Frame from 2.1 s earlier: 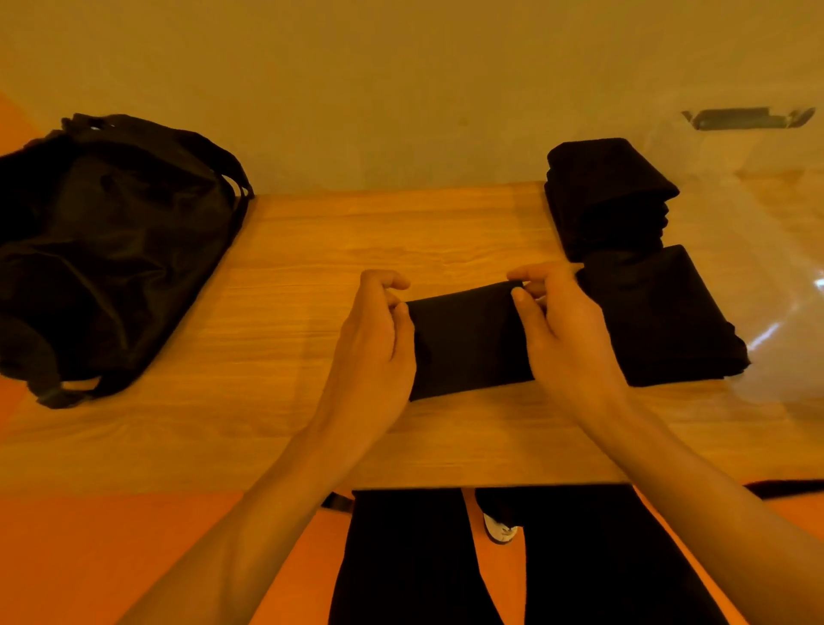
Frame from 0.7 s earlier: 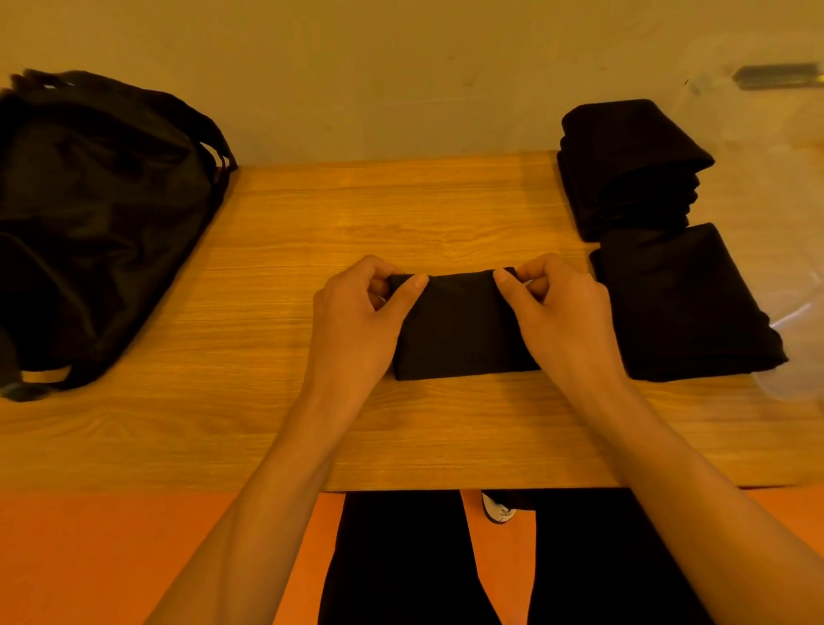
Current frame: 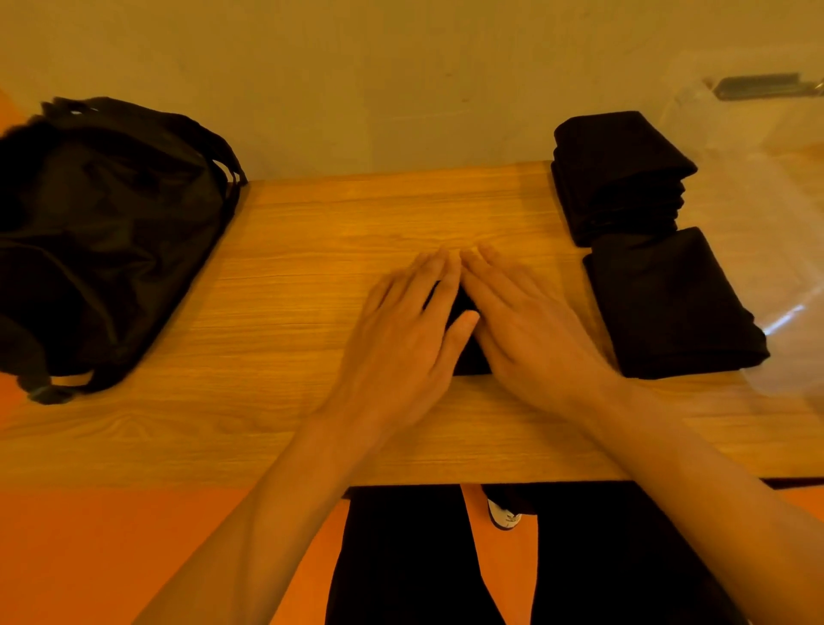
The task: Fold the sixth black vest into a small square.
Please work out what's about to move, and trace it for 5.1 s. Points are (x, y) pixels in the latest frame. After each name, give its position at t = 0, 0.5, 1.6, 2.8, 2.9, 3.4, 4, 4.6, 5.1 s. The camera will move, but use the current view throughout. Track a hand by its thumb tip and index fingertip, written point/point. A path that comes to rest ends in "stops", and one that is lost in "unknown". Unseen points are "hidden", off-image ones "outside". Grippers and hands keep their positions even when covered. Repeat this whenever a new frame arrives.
folded black vest: (463, 327) (465, 328) (465, 329) (460, 307) (464, 292) (465, 329) (474, 344) (472, 332) (508, 359)
left hand: (471, 305)/(453, 256) (454, 316)/(434, 267) (458, 320)/(438, 264) (474, 279)/(476, 269) (467, 259)/(471, 244) (451, 281)/(452, 278) (460, 350)/(427, 290) (440, 324)/(420, 341) (451, 327)/(406, 337)
right hand: (470, 311)/(462, 261) (479, 307)/(487, 254) (482, 310)/(495, 253) (500, 300)/(551, 256) (498, 279)/(548, 254) (487, 301)/(487, 301) (440, 286)/(420, 259) (435, 281)/(425, 265) (491, 302)/(513, 299)

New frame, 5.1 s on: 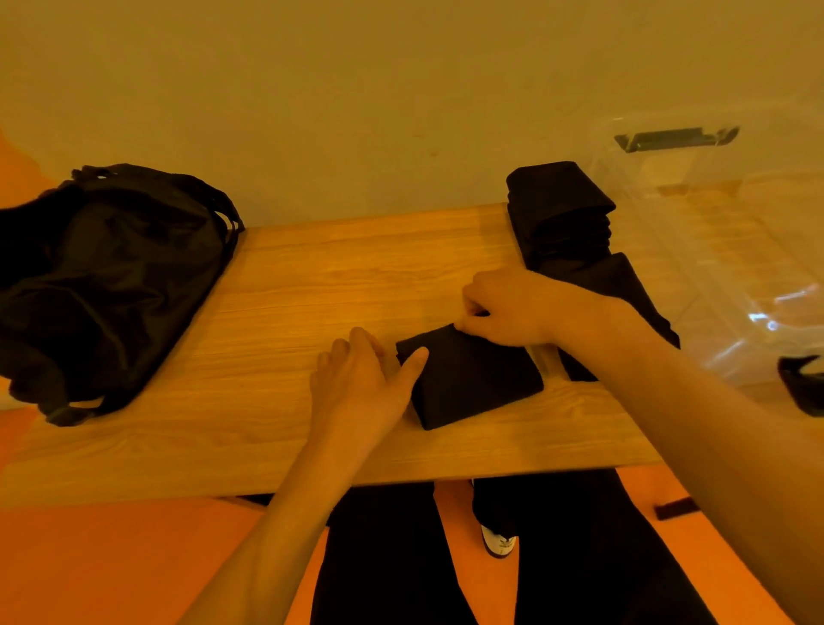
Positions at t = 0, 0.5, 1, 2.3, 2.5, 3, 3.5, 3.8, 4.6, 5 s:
folded black vest: (470, 370) (473, 414) (504, 409) (622, 296) (627, 298) (605, 297) stops
left hand: (420, 344)/(383, 356) (479, 385)/(450, 371) (499, 365)/(506, 341) (620, 246)/(601, 229) (639, 254)/(639, 240) (609, 294)/(620, 245) (595, 280)/(594, 228) (570, 303)/(572, 249) (286, 382)/(295, 332) (192, 391)/(198, 362)
right hand: (454, 322)/(475, 319) (476, 404)/(507, 382) (508, 405)/(528, 396) (657, 321)/(685, 346) (655, 358)/(683, 349) (591, 358)/(637, 309) (600, 383)/(649, 320) (577, 340)/(612, 278) (209, 253)/(240, 226) (11, 256)/(56, 270)

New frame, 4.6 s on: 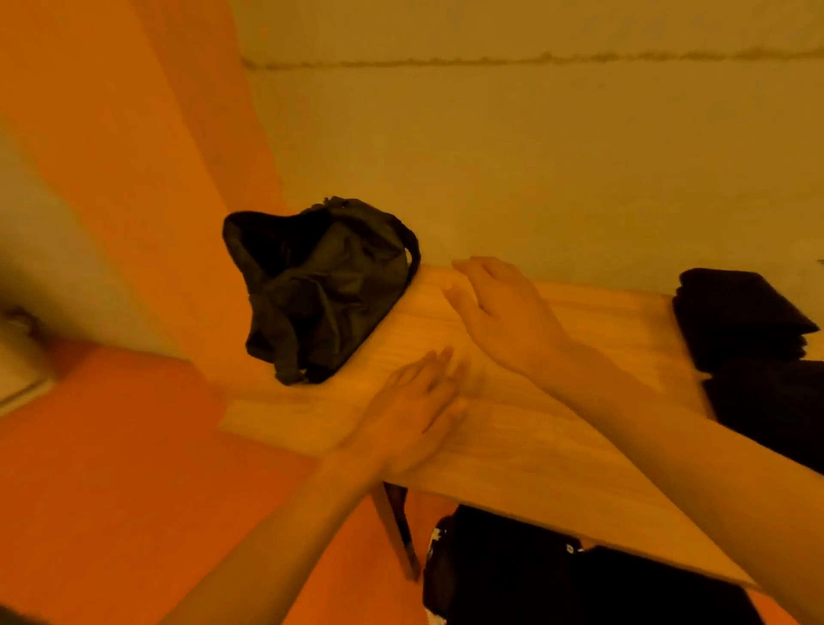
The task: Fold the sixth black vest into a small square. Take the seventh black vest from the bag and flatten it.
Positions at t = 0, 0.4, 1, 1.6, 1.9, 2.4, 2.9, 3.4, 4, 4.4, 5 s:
black V-neck vest: hidden hidden hidden (300, 214) (289, 165) (386, 80) (500, 339) (544, 404) (592, 434) (644, 395) (587, 368)
left hand: (463, 402)/(464, 362) (382, 387)/(380, 365) (370, 384)/(367, 372) (307, 329)/(251, 295) (304, 339)/(272, 285) (337, 248)/(300, 214) (466, 289)/(468, 279) (486, 351)/(481, 358) (622, 313)/(633, 256) (584, 222)/(589, 213) (387, 153)/(415, 107)
right hand: (445, 285)/(456, 268) (279, 252)/(296, 268) (305, 270)/(306, 276) (288, 168)/(295, 183) (313, 49)/(310, 65) outside (522, 223)/(530, 271) (659, 387)/(640, 350) (711, 225)/(694, 230) outside/(813, 193) (750, 165)/(763, 196)

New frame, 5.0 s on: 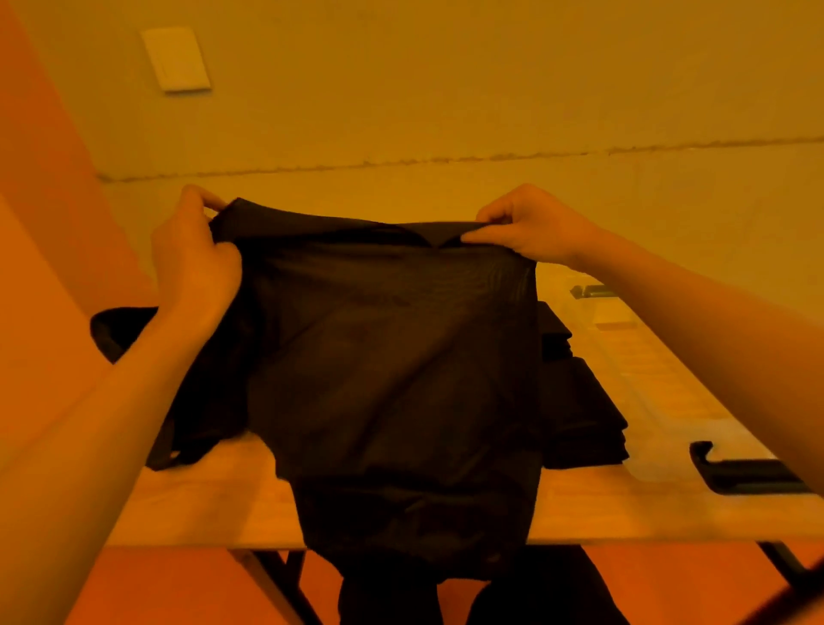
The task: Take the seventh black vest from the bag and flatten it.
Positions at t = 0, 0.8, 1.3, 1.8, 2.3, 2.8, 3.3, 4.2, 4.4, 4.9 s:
black V-neck vest: (399, 393) (391, 415) (396, 402) (386, 401) (397, 420) (384, 397) (214, 208) hidden (280, 256) (396, 393)
left hand: (210, 250)/(230, 215) (346, 291)/(338, 279) (273, 248)/(275, 266) (273, 223)/(293, 228) (279, 260)/(287, 267) (255, 223)/(248, 197) outside unknown
right hand: (465, 235)/(482, 253) (428, 226)/(425, 242) (487, 208)/(486, 233) (485, 226)/(470, 233) (468, 294)/(473, 300) (474, 197)/(479, 183) outside outside outside (449, 235)/(452, 239)

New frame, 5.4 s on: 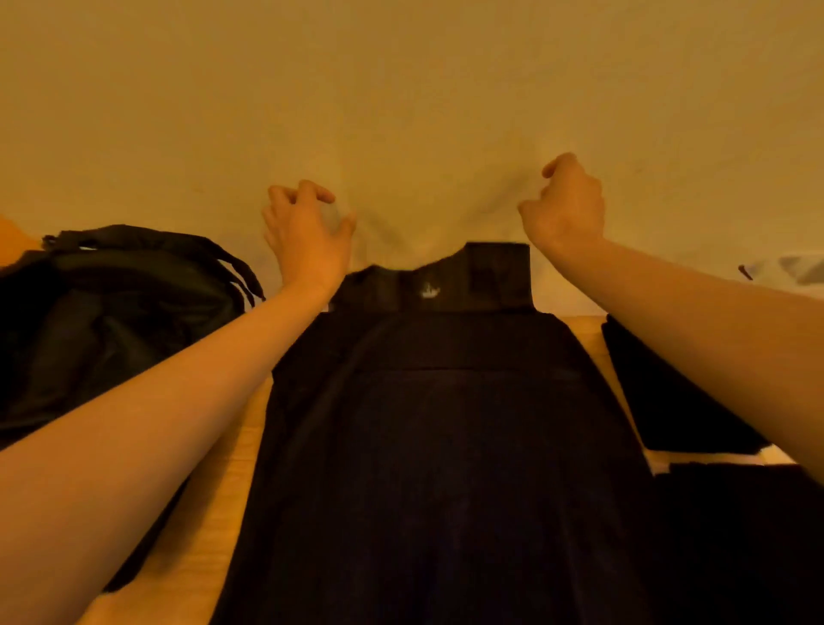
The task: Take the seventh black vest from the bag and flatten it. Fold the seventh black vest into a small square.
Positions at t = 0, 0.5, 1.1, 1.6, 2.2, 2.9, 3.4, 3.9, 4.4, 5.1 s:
black V-neck vest: (444, 496) (443, 511) (450, 519) (451, 579) (442, 623) outside (440, 518) (446, 589) (431, 622) outside
left hand: (351, 216)/(333, 207) (434, 614)/(391, 495) outside outside outside unknown
right hand: (540, 206)/(547, 182) (468, 612)/(481, 490) outside outside outside unknown

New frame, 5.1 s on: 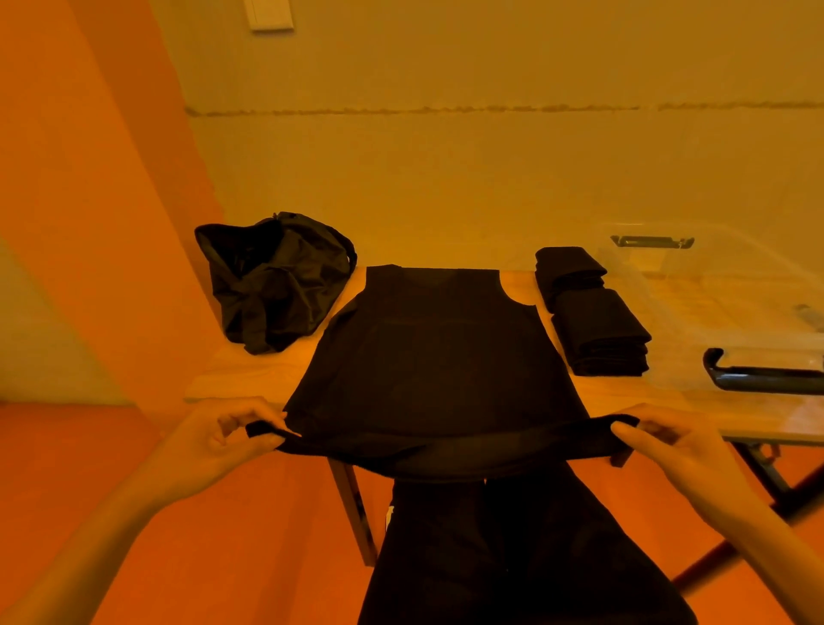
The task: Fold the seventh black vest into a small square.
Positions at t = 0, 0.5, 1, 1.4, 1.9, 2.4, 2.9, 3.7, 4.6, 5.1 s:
black V-neck vest: (438, 361) (437, 345) (438, 320) (437, 327) (435, 325) (441, 346) (439, 363) (445, 383) (444, 384) (444, 362)
left hand: (280, 442)/(291, 432) (293, 331)/(289, 332) (334, 252)/(332, 258) (345, 258)/(339, 253) (419, 339)/(402, 312) (423, 373)/(402, 339) (400, 327)/(381, 302) (394, 281)/(389, 281) (395, 279)/(391, 278) (392, 258)/(385, 261)
right hand: (611, 419)/(613, 441) (610, 321)/(609, 348) (551, 255)/(556, 275) (533, 262)/(546, 277) (456, 338)/(469, 318) (467, 372)/(482, 347) (472, 325)/(490, 305) (482, 288)/(497, 292) (483, 280)/(489, 282) (487, 256)/(489, 257)

